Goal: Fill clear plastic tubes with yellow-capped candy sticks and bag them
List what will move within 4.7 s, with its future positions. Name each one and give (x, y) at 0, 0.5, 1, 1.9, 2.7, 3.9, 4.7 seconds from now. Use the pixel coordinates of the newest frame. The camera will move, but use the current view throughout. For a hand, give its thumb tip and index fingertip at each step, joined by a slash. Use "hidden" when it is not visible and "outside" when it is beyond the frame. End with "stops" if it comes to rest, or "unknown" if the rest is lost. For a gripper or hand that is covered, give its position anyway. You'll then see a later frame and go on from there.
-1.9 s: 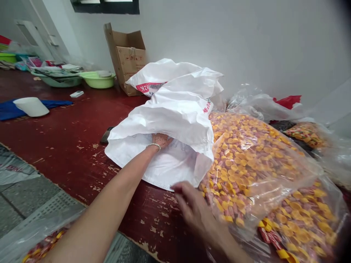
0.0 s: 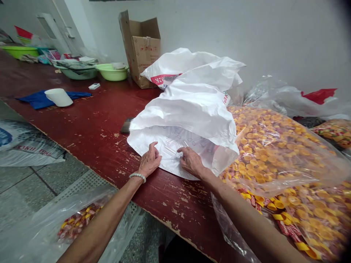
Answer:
bunch of clear plastic tubes: (171, 153) (174, 154) (177, 156) (176, 163) (179, 164) (196, 200) (248, 259)
left hand: (160, 155)/(159, 144) (176, 149)/(173, 148) (182, 160)/(179, 145) (183, 167)/(181, 156) (184, 171)/(184, 159) (212, 220)/(206, 188) outside/(264, 234)
right hand: (183, 158)/(178, 152) (183, 162)/(178, 151) (182, 152)/(183, 150) (182, 162)/(185, 148) (189, 162)/(182, 155) (272, 221)/(271, 217) outside/(285, 253)

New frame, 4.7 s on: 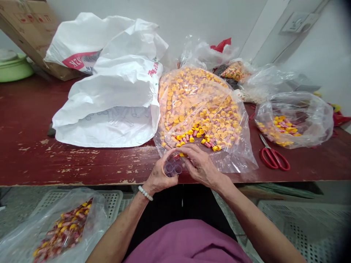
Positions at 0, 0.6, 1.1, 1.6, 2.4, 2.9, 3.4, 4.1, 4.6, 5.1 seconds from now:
bunch of clear plastic tubes: (173, 168) (164, 165) (165, 167) (169, 167) (166, 166) (170, 166) (168, 165) (170, 167) (171, 172) (171, 170)
yellow-capped candy stick: (177, 155) (168, 155) (169, 157) (172, 156) (169, 154) (172, 154) (171, 155) (174, 157) stops
yellow-capped candy stick: hidden hidden (191, 137) (175, 159) (171, 159) (175, 159) (174, 159) (176, 162) (177, 164) (177, 165)
yellow-capped candy stick: hidden hidden hidden hidden (192, 138) (177, 166) (174, 167) (176, 170) (176, 176) (176, 173)
yellow-capped candy stick: hidden hidden hidden hidden hidden hidden hidden (184, 140) (168, 163) (170, 161)
left hand: (176, 175)/(178, 149) (173, 176)/(170, 152) (173, 180)/(170, 154) (175, 180)/(176, 153) (174, 176)/(172, 154) (175, 177)/(174, 154) (174, 176)/(174, 152) (176, 179)/(176, 153) (176, 185)/(180, 160) (173, 183)/(175, 158)
right hand: (185, 157)/(176, 149) (193, 142)/(190, 138) (195, 141)/(191, 135) (188, 163)/(175, 154) (193, 140)/(190, 136) (191, 164)/(178, 159) (190, 137)/(185, 135) (182, 143)/(183, 138) (179, 163)/(170, 159) (184, 137)/(183, 133)

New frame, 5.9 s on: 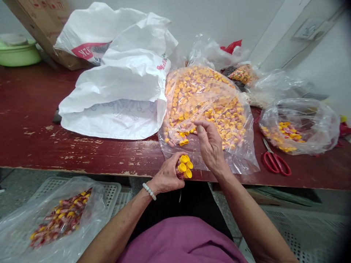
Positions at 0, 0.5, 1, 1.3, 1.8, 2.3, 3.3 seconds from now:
bunch of clear plastic tubes: (183, 168) (174, 165) (171, 177) (170, 175) (168, 177) (169, 215) (165, 246)
yellow-capped candy stick: (182, 168) (175, 166) (172, 167) (174, 166) (186, 186) outside outside
left hand: (182, 181)/(190, 159) (181, 182)/(184, 161) (169, 192)/(184, 175) (170, 189)/(181, 175) (176, 187)/(181, 175) (189, 239)/(186, 206) outside/(177, 258)
right hand: (194, 134)/(190, 128) (185, 170)/(181, 143) (177, 187)/(176, 160) (173, 188)/(175, 155) (173, 189)/(170, 172) (175, 252)/(165, 237) outside/(164, 225)

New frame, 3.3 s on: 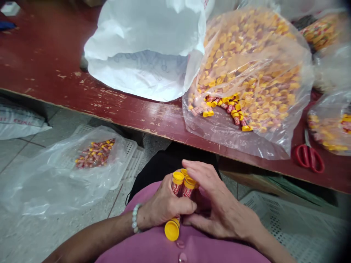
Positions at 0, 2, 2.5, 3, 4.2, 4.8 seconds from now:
bunch of clear plastic tubes: hidden hidden (151, 70) (155, 78) (142, 84) (142, 85)
left hand: (194, 208)/(193, 199) (114, 80)/(118, 75) (135, 37)/(133, 42) (152, 60)/(151, 62) (133, 82)/(140, 80) (136, 87)/(137, 80)
right hand: (187, 219)/(188, 172) (158, 88)/(154, 82) unknown

